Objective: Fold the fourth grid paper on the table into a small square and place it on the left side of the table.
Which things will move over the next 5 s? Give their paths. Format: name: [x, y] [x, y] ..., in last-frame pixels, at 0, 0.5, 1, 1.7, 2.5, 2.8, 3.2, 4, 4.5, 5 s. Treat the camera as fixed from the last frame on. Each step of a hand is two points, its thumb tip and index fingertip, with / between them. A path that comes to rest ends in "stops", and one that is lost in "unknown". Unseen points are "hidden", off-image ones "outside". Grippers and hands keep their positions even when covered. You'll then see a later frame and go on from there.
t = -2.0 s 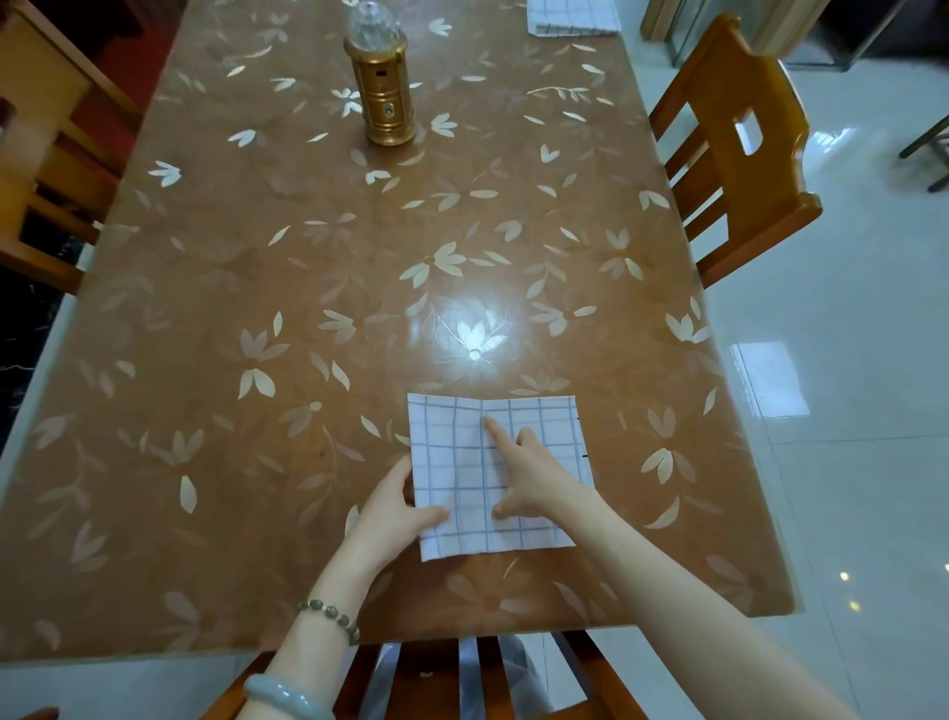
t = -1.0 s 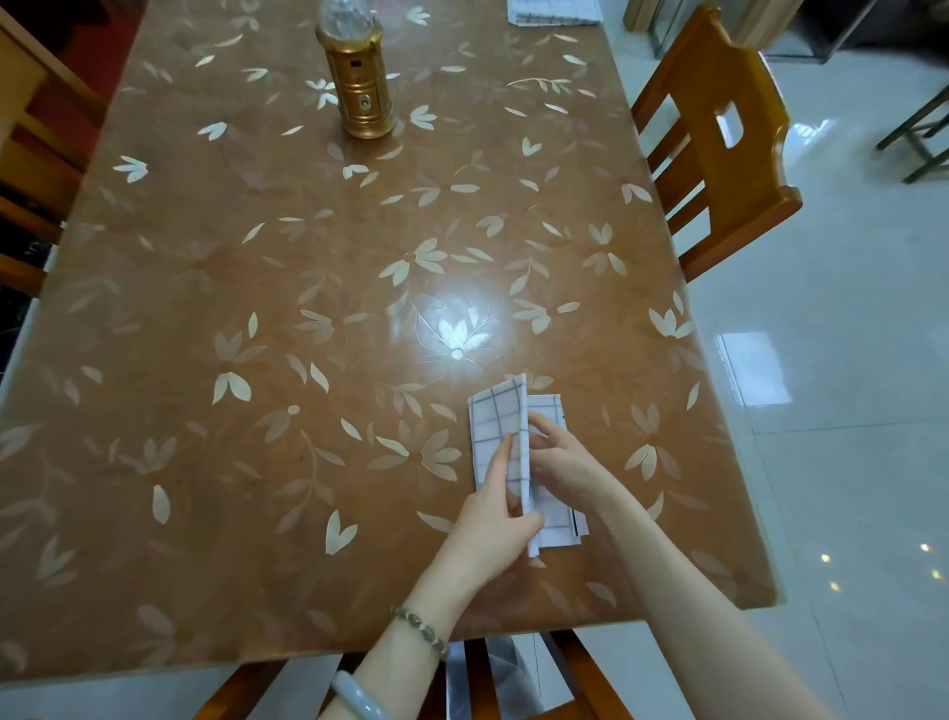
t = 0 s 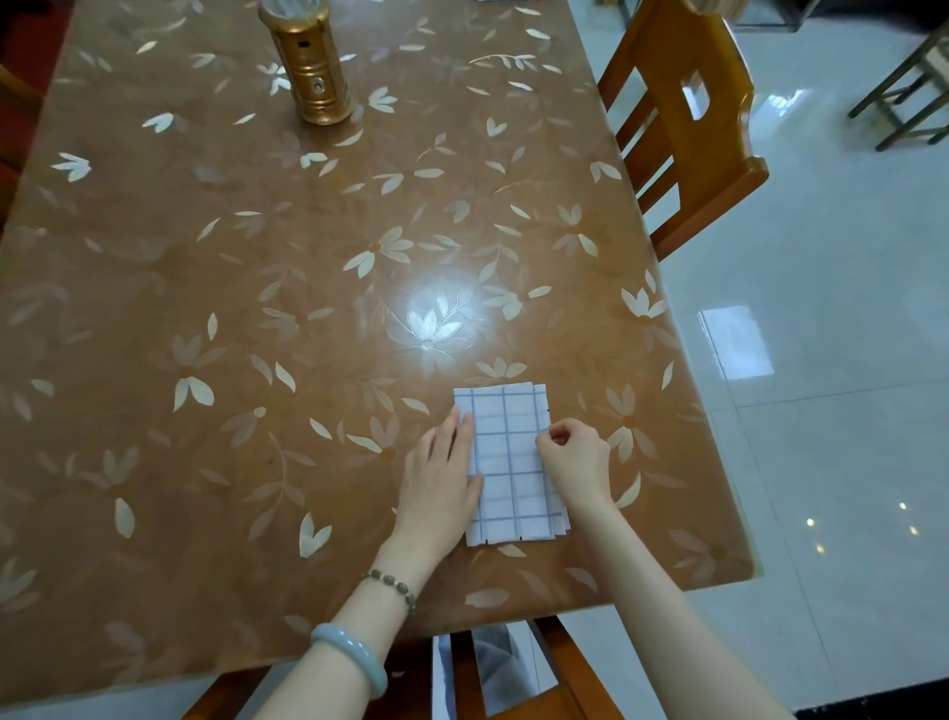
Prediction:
white grid paper: [509, 463] [509, 463] [508, 463] [508, 462] [509, 463] [511, 463] [515, 468] [560, 552] [772, 660] outside
left hand: [482, 463]/[466, 404] [499, 486]/[475, 398] [490, 474]/[466, 391] [452, 598]/[471, 532] [493, 553]/[488, 489] [486, 444]/[471, 410] [504, 440]/[476, 423] [511, 520]/[501, 499] [697, 620]/[691, 606] [947, 465]/[933, 460]
right hand: [546, 434]/[541, 439] [555, 438]/[557, 422] [528, 431]/[541, 399] [528, 435]/[545, 393] [525, 432]/[542, 391] [556, 455]/[568, 427] [556, 473]/[560, 446] [631, 606]/[618, 565] [891, 702]/[847, 667] outside

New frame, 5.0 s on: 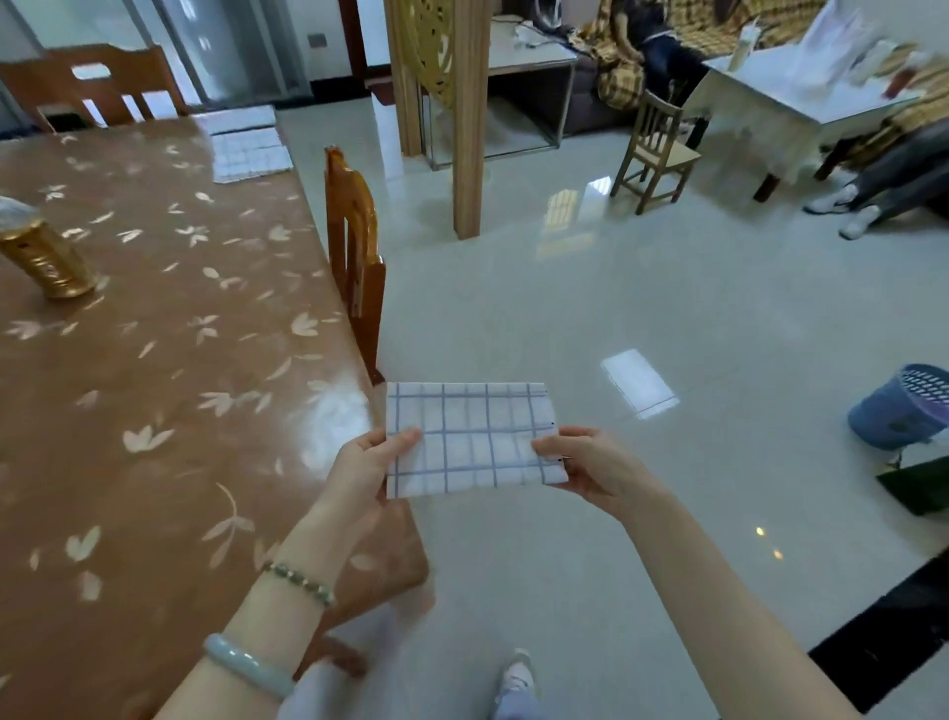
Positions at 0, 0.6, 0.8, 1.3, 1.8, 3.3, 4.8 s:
white grid paper: [472, 436] [483, 276] [472, 218] [414, 134] [328, 96] [257, 186] [258, 186]
left hand: [420, 434]/[425, 433] [446, 264]/[448, 272] [432, 216]/[438, 212] [386, 136]/[387, 118] [305, 104]/[305, 88] [213, 200]/[208, 218] [265, 117]/[238, 138]
right hand: [534, 450]/[524, 442] [530, 278]/[526, 279] [516, 220]/[514, 218] [449, 136]/[445, 146] [360, 80]/[356, 89] [260, 155]/[277, 151] [253, 115]/[239, 124]

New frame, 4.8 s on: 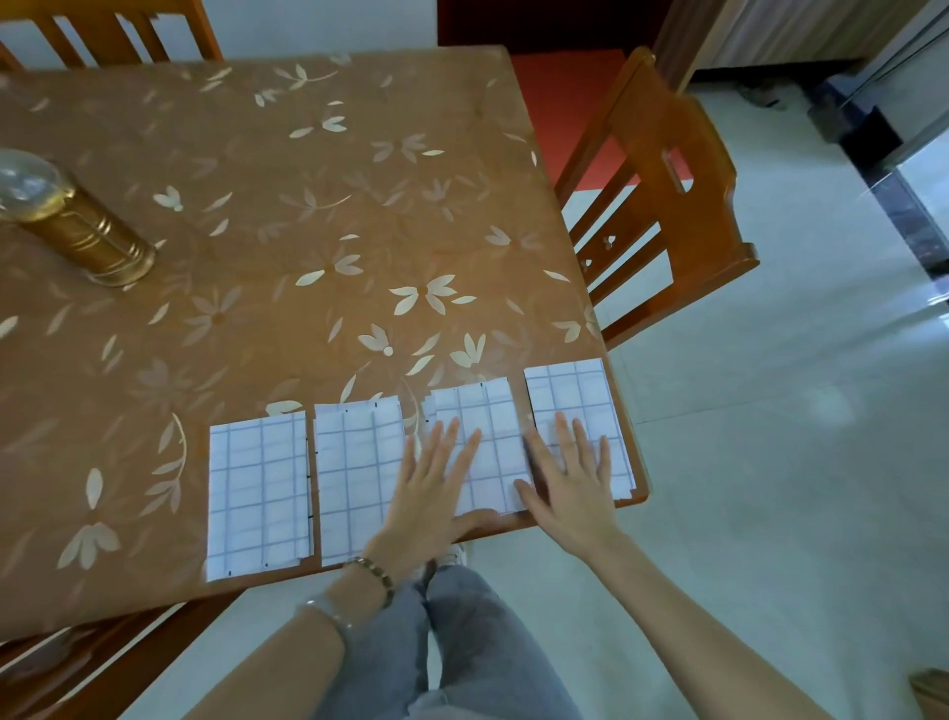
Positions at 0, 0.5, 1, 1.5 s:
folded white grid paper: [362, 478] [370, 463] [386, 455] [389, 457]
left hand: [499, 503]/[468, 437] [428, 519]/[393, 467] [441, 508]/[408, 457] [306, 479]/[280, 450]
right hand: [520, 472]/[535, 433] [465, 509]/[473, 461] [473, 496]/[483, 453] [448, 490]/[456, 444]

